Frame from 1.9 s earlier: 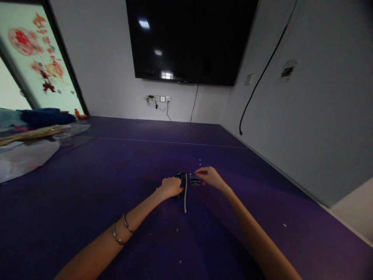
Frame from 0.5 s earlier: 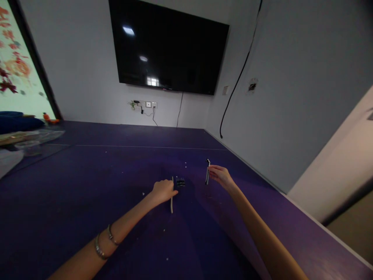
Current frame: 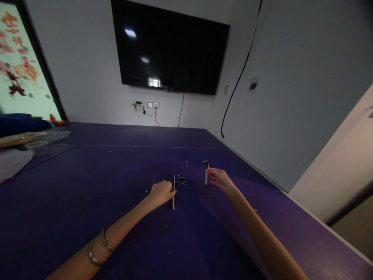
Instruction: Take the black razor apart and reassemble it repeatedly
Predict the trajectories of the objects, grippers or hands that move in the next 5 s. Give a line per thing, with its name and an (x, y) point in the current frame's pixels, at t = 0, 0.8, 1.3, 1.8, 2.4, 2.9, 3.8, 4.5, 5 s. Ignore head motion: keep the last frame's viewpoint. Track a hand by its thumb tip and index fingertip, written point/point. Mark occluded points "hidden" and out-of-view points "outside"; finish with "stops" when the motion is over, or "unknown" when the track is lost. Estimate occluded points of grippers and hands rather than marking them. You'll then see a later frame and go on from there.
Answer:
black and grey razor: (206, 173) (222, 184) stops
white toothbrush: (174, 192) (174, 192) (174, 191) (187, 187) (229, 181) (231, 187) stops
razor blade cartridge pack: (182, 180) (182, 180) (182, 180) (182, 180) (182, 181) (182, 181) (202, 189) (240, 182) (238, 183)
left hand: (175, 191)/(170, 194) (177, 192)/(170, 197) (175, 193)/(171, 197) (185, 192)/(182, 193) (183, 185)/(182, 177) (182, 186)/(182, 175) (200, 195)/(201, 178) (184, 187)/(185, 177) (181, 187)/(183, 180)
right hand: (208, 171)/(207, 170) (222, 181)/(222, 183) (224, 181)/(221, 181) (188, 181)/(189, 178) (225, 174)/(222, 173) (228, 181)/(227, 183) (208, 202)/(203, 182) (243, 187)/(239, 179) (241, 188)/(236, 180)

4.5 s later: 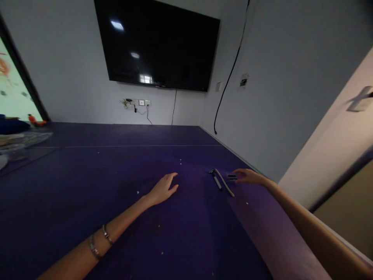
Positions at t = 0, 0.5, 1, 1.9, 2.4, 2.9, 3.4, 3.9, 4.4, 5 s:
left hand: (178, 185)/(178, 175) (175, 186)/(176, 178) (172, 186)/(173, 179) (141, 180)/(141, 175) stops
right hand: (235, 182)/(232, 174) (234, 183)/(229, 175) (231, 182)/(228, 172) (186, 180)/(186, 174) (187, 181)/(186, 176) (187, 181)/(186, 176) (187, 182)/(186, 176) (187, 181)/(186, 176) (209, 170)/(208, 167) (219, 182)/(219, 184)

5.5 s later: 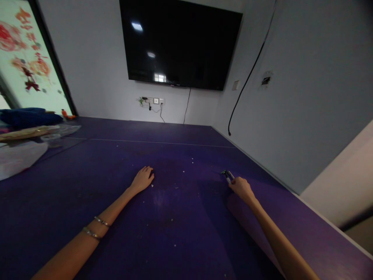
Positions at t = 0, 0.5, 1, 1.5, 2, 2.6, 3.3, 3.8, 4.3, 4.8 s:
black and grey razor: (228, 179) (198, 166) (186, 170) (166, 175) (166, 175) (166, 174) (166, 173) (167, 173) (167, 173) (167, 176)
white toothbrush: (233, 177) (233, 177) (233, 177) (233, 177) (233, 177) (238, 185) (193, 179) (177, 179) stops
left hand: (153, 174)/(153, 170) (188, 169)/(186, 176) (189, 169)/(186, 178) (168, 174)/(165, 178) (169, 174)/(165, 177) (168, 178)/(164, 181) (168, 178)/(164, 182) (169, 179)/(166, 182) (170, 179)/(166, 181) (158, 170)/(156, 169)
right hand: (231, 184)/(230, 187) (203, 173)/(202, 176) (189, 177)/(189, 177) (216, 184)/(215, 188) (237, 191)/(235, 194) (237, 187)/(242, 194) (193, 181)/(196, 186) (176, 181)/(179, 183) (174, 181)/(178, 184) (211, 173)/(210, 173)

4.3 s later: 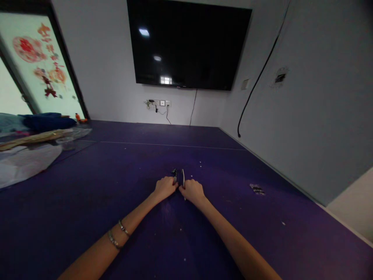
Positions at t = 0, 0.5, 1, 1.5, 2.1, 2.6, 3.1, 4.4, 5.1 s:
razor blade cartridge pack: (258, 189) (258, 189) (259, 188) (258, 187) (203, 179) (196, 179) stops
left hand: (177, 183)/(174, 185) (165, 173)/(163, 172) (165, 176)/(162, 173) (165, 176)/(163, 173) (165, 177)/(163, 175) (165, 177)/(163, 175) (165, 177)/(163, 175) (159, 174)/(157, 170) (159, 174)/(158, 170)
right hand: (182, 186)/(186, 188) (221, 178)/(220, 177) (255, 190)/(253, 181) (255, 189)/(256, 182) (201, 184)/(201, 173) (194, 186)/(195, 175) (194, 186)/(195, 174) (223, 182)/(220, 177) (224, 182)/(221, 178)

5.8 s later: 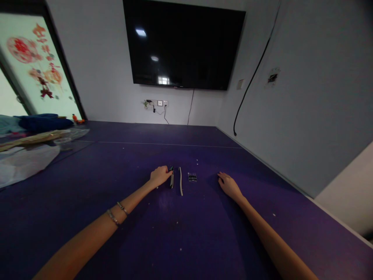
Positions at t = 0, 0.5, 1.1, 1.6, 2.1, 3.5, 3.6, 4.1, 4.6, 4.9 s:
black and grey razor: (172, 178) (172, 177) (158, 169) (160, 172) (160, 172) (179, 171) (178, 171) (180, 169) stops
white toothbrush: (181, 181) (181, 181) (181, 181) (181, 181) (181, 181) (181, 181) (181, 181) (181, 183) (193, 163) (204, 159)
left hand: (172, 171)/(167, 174) (176, 173)/(172, 175) (161, 165)/(162, 166) (164, 167)/(163, 170) (166, 166)/(164, 171) (183, 169)/(180, 168) (183, 168)/(180, 168) (186, 167)/(183, 166) (187, 169)/(182, 167) (188, 170)/(182, 169)
right hand: (219, 179)/(216, 175) (219, 178)/(216, 174) (219, 179)/(216, 174) (219, 178)/(216, 174) (219, 179)/(217, 174) (220, 178)/(215, 173) (218, 176)/(212, 172) (179, 180)/(181, 181) (196, 168)/(195, 172) (211, 163)/(205, 160)

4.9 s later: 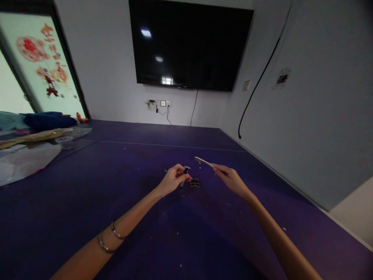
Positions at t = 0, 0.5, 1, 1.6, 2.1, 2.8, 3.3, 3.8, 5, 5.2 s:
white toothbrush: (208, 164) (199, 168) (202, 167) (202, 168) (201, 171) (205, 171) (204, 173) (205, 172) (204, 172) (203, 176)
right hand: (215, 169)/(209, 165) (209, 173)/(202, 166) (210, 172)/(203, 165) (210, 173)/(203, 167) (211, 175)/(203, 168) (212, 176)/(205, 170) (211, 177)/(204, 171) (212, 177)/(205, 172) (214, 179)/(207, 174) (215, 180)/(207, 175)

